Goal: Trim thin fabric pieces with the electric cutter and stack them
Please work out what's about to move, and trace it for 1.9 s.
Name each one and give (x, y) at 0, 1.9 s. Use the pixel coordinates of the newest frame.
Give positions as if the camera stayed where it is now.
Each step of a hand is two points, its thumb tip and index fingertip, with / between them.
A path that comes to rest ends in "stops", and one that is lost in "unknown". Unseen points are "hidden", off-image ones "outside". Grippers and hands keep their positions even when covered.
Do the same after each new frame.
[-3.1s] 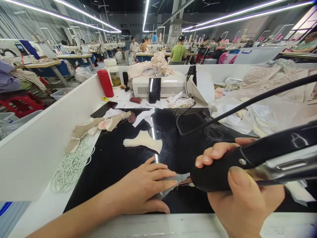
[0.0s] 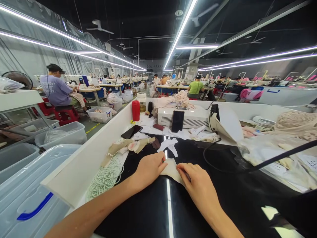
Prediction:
thin translucent fabric piece: (171, 170) (164, 168)
left hand: (166, 164)/(164, 163) outside
right hand: (179, 167)/(176, 171) outside

